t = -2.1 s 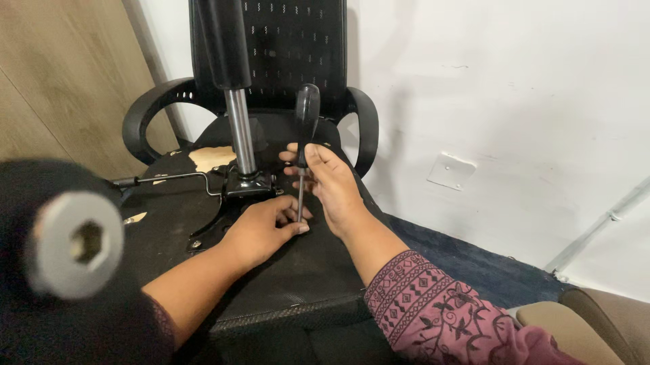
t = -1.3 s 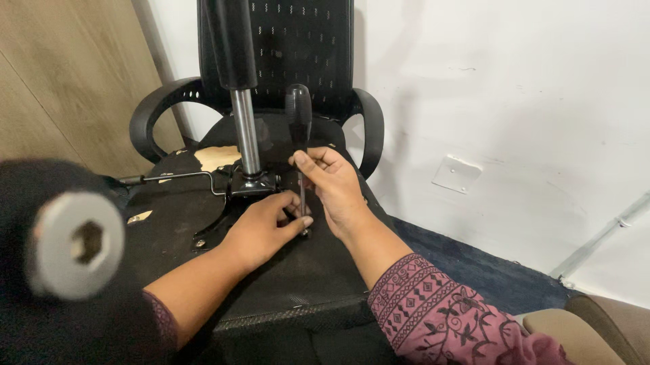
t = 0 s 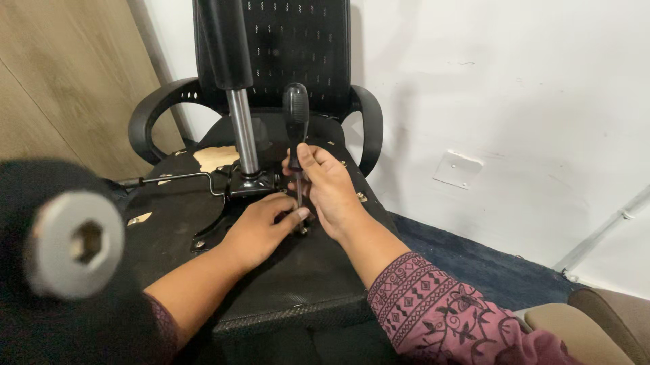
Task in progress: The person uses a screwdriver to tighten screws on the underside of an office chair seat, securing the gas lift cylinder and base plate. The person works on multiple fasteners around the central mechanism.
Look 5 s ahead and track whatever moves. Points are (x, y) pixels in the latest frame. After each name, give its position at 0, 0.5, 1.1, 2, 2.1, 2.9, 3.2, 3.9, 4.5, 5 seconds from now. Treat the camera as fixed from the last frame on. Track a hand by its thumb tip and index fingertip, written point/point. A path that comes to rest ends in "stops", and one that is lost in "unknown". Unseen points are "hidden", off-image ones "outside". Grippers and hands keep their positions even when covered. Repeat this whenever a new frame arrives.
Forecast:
black-handled screwdriver: (298, 152) (297, 152) (304, 149) (302, 152) (305, 152) (293, 153) (304, 152) (301, 153) (282, 156) (271, 156)
left hand: (307, 215)/(298, 217) (302, 214)/(297, 213) (303, 219)/(298, 218) (304, 220)/(302, 220) (303, 219)/(303, 221) (300, 214)/(302, 218) (303, 217)/(303, 222) (306, 230)/(301, 221) (308, 224)/(300, 217) (300, 211)/(296, 214)
right hand: (302, 145)/(289, 157) (304, 147)/(285, 151) (305, 143)/(296, 145) (292, 154)/(297, 157) (293, 154)/(302, 157) (309, 147)/(280, 152) (291, 157)/(303, 159) (293, 154)/(286, 157) (288, 157)/(278, 164) (284, 161)/(269, 160)

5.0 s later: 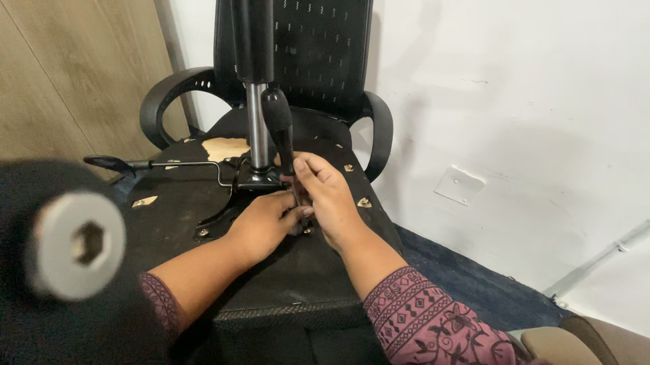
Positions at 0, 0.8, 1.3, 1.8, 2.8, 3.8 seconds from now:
black-handled screwdriver: (285, 154) (292, 152) (299, 152) (310, 152) (311, 152) (305, 154)
left hand: (308, 211)/(304, 213) (310, 216)/(305, 213) (312, 229)/(306, 217) (312, 231)/(310, 221) (310, 229)/(306, 222) (312, 234)/(306, 221)
right hand: (299, 160)/(283, 158) (298, 163)/(290, 156) (309, 157)/(291, 155) (303, 160)/(308, 150) (317, 152)/(300, 146) (301, 161)/(302, 158)

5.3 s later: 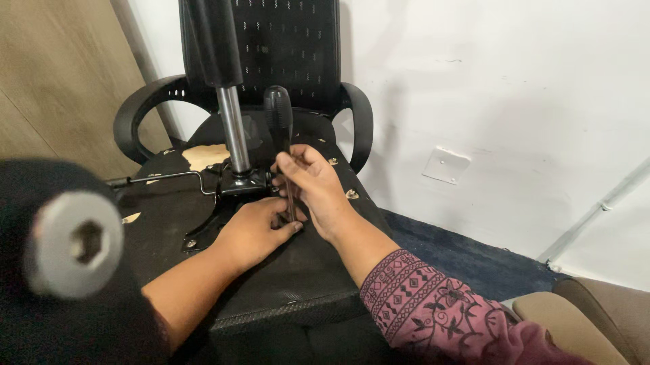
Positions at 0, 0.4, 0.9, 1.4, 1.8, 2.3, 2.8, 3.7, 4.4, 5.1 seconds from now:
black-handled screwdriver: (284, 151) (270, 154) (273, 153) (287, 149) (296, 150) (299, 150) (291, 150) stops
left hand: (300, 230)/(294, 218) (297, 227)/(288, 222) (300, 225)/(292, 217) (295, 217)/(290, 212) (296, 218)/(290, 210) (297, 225)/(289, 214) (297, 224)/(294, 215) (284, 213)/(293, 214) (295, 219)/(291, 218) (298, 228)/(291, 219)
right hand: (286, 158)/(282, 155) (276, 165)/(269, 160) (283, 152)/(264, 154) (277, 157)/(289, 154) (299, 147)/(283, 148) (312, 141)/(281, 150) (281, 155)/(292, 155) (297, 151)/(285, 151) (278, 158)/(291, 153) (278, 162)/(288, 157)

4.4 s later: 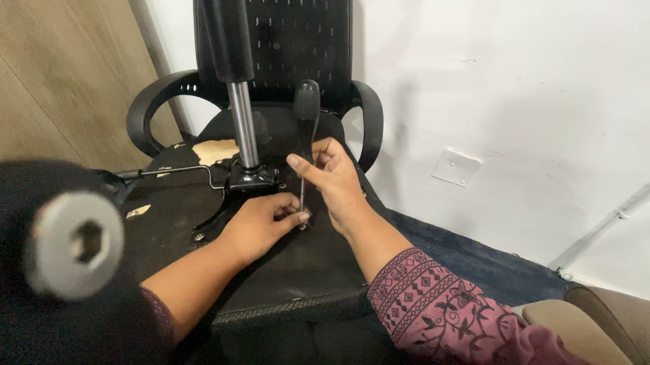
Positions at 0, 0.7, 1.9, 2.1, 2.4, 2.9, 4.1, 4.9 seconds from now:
right hand: (291, 157)/(304, 152) (291, 160)/(300, 156) (310, 152)/(295, 147) (313, 153)/(295, 149) (304, 154)/(289, 156) (296, 159)/(311, 160) (296, 156)/(287, 149) (303, 156)/(296, 143)

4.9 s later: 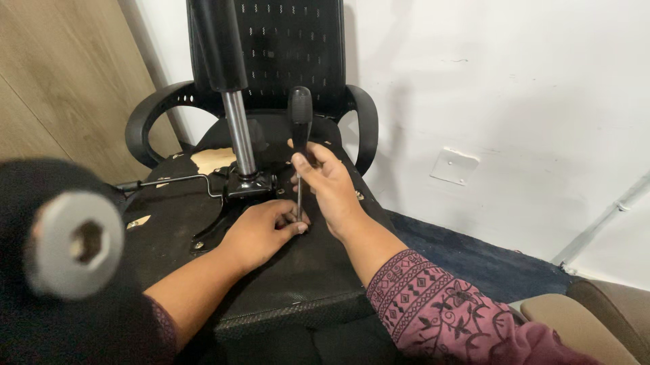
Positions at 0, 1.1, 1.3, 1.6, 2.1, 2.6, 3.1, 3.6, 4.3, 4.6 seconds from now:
black-handled screwdriver: (301, 152) (283, 155) (275, 157) (270, 161) (280, 158) (287, 158) (294, 153) (299, 153) stops
right hand: (297, 160)/(290, 147) (281, 153)/(275, 134) (275, 162)/(270, 141) (261, 170)/(276, 151) (267, 170)/(287, 130) (279, 172)/(280, 160) (284, 153)/(289, 136) (294, 163)/(296, 146) (284, 165)/(299, 131) (294, 168)/(297, 123)

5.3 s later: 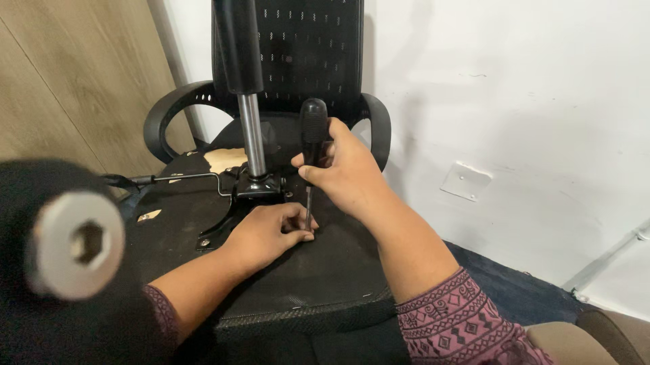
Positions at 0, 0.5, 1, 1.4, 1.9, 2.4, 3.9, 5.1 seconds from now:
black-handled screwdriver: (311, 162) (311, 162) (313, 166) (313, 165) (310, 162) (312, 160) (293, 165) (313, 171)
left hand: (309, 237)/(306, 230) (308, 235)/(305, 228) (302, 213)/(309, 222) (306, 229)/(312, 227) (301, 221)/(302, 224) (295, 194)/(297, 175) (290, 152)/(286, 138) (288, 228)/(289, 200)
right hand: (302, 169)/(308, 132) (302, 155)/(320, 91) (302, 142)/(317, 107) (299, 137)/(310, 96) (302, 136)/(314, 94) (306, 135)/(315, 92) (283, 129)/(292, 104) (296, 145)/(320, 99)

